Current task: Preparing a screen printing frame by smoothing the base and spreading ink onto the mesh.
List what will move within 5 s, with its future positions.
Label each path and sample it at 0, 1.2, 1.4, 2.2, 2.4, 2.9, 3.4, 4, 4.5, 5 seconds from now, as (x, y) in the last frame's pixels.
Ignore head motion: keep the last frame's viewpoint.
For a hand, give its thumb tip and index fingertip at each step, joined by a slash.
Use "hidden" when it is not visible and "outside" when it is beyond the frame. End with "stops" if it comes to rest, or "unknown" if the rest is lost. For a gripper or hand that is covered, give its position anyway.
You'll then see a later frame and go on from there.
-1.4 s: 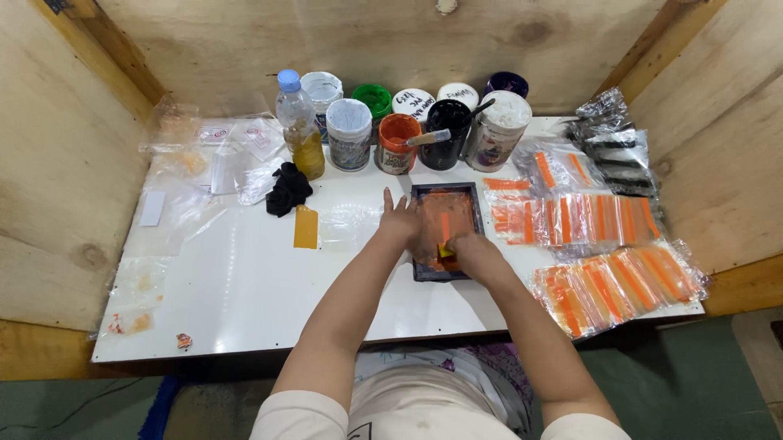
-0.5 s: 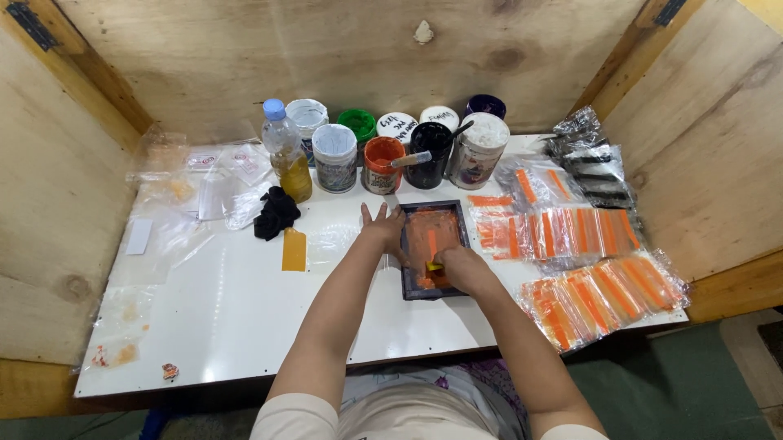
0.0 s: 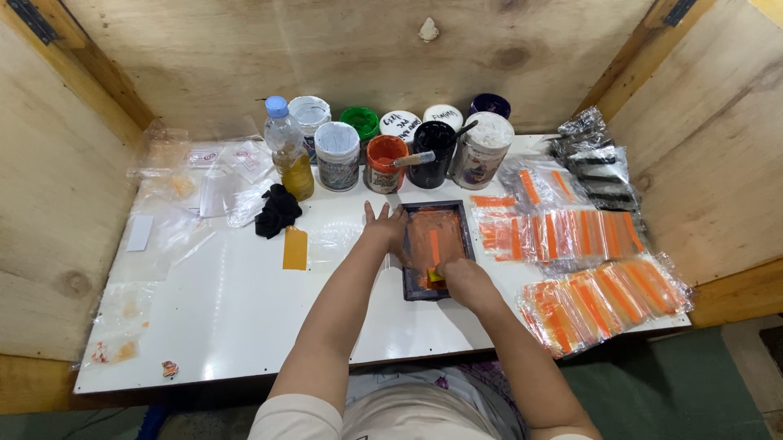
small yellow squeegee: (436, 275) (444, 252) (444, 226) (438, 243) (441, 261) (443, 279) (441, 275) (442, 235) (434, 231) (434, 256)
left hand: (412, 267)/(406, 213) (430, 305)/(416, 249) (431, 305)/(416, 249) (432, 305)/(417, 249) (430, 304)/(417, 249) (430, 275)/(416, 236) (417, 268)/(412, 217) stops
right hand: (451, 277)/(449, 283) (449, 264)/(445, 259) (445, 237)/(440, 229) (450, 246)/(442, 244) (459, 265)/(446, 260) (460, 283)/(452, 281) (454, 279)/(451, 279) (447, 243)/(443, 238) (443, 234)/(437, 231) (449, 256)/(442, 258)

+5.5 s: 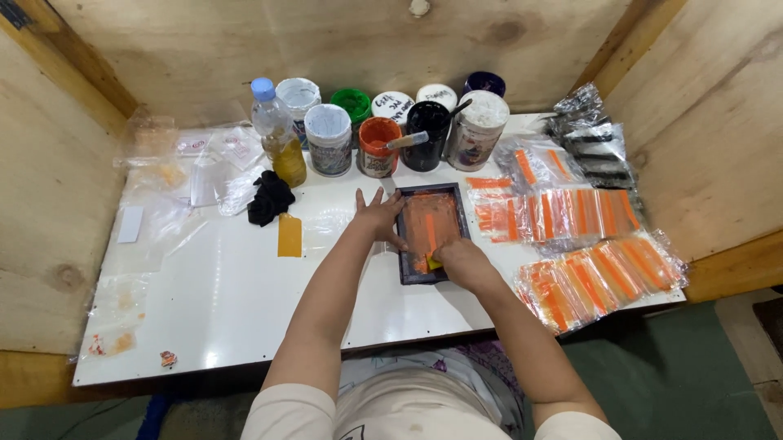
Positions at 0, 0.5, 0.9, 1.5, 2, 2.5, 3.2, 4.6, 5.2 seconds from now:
small yellow squeegee: (434, 262) (437, 261) (436, 263) (439, 216) (435, 212) (434, 226) (439, 266) (429, 202) (426, 219)
left hand: (412, 250)/(404, 200) (419, 272)/(408, 227) (420, 276)/(408, 229) (421, 277)/(410, 229) (423, 275)/(410, 229) (422, 276)/(410, 229) (421, 268)/(408, 229) (401, 209)/(401, 197) (401, 209)/(402, 196)
right hand: (449, 261)/(444, 265) (452, 263)/(440, 263) (453, 265)/(441, 264) (442, 225)/(438, 219) (439, 214)/(434, 211) (446, 226)/(437, 226) (456, 268)/(451, 269) (437, 208)/(431, 207) (438, 219)/(436, 218)

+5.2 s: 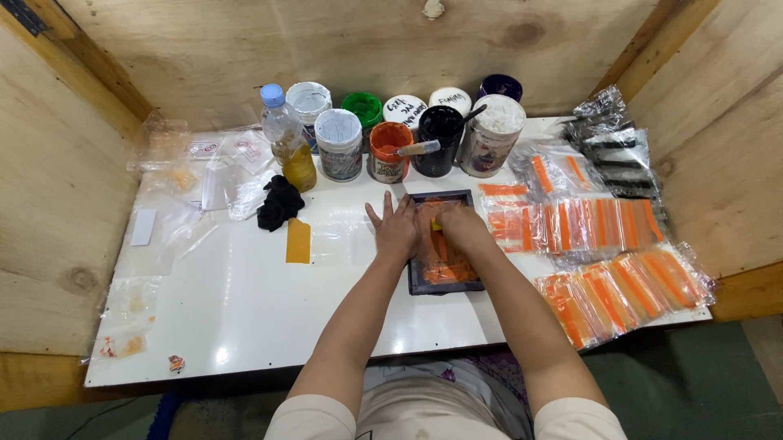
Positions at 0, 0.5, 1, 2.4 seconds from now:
small yellow squeegee: (437, 225) (442, 260) (444, 267) (435, 212)
left hand: (411, 215)/(412, 201) (411, 214)/(411, 200) (410, 216)/(411, 199) (412, 239)/(412, 212)
right hand: (449, 226)/(447, 225) (457, 263)/(452, 264) (460, 268)/(457, 271) (442, 216)/(444, 220)

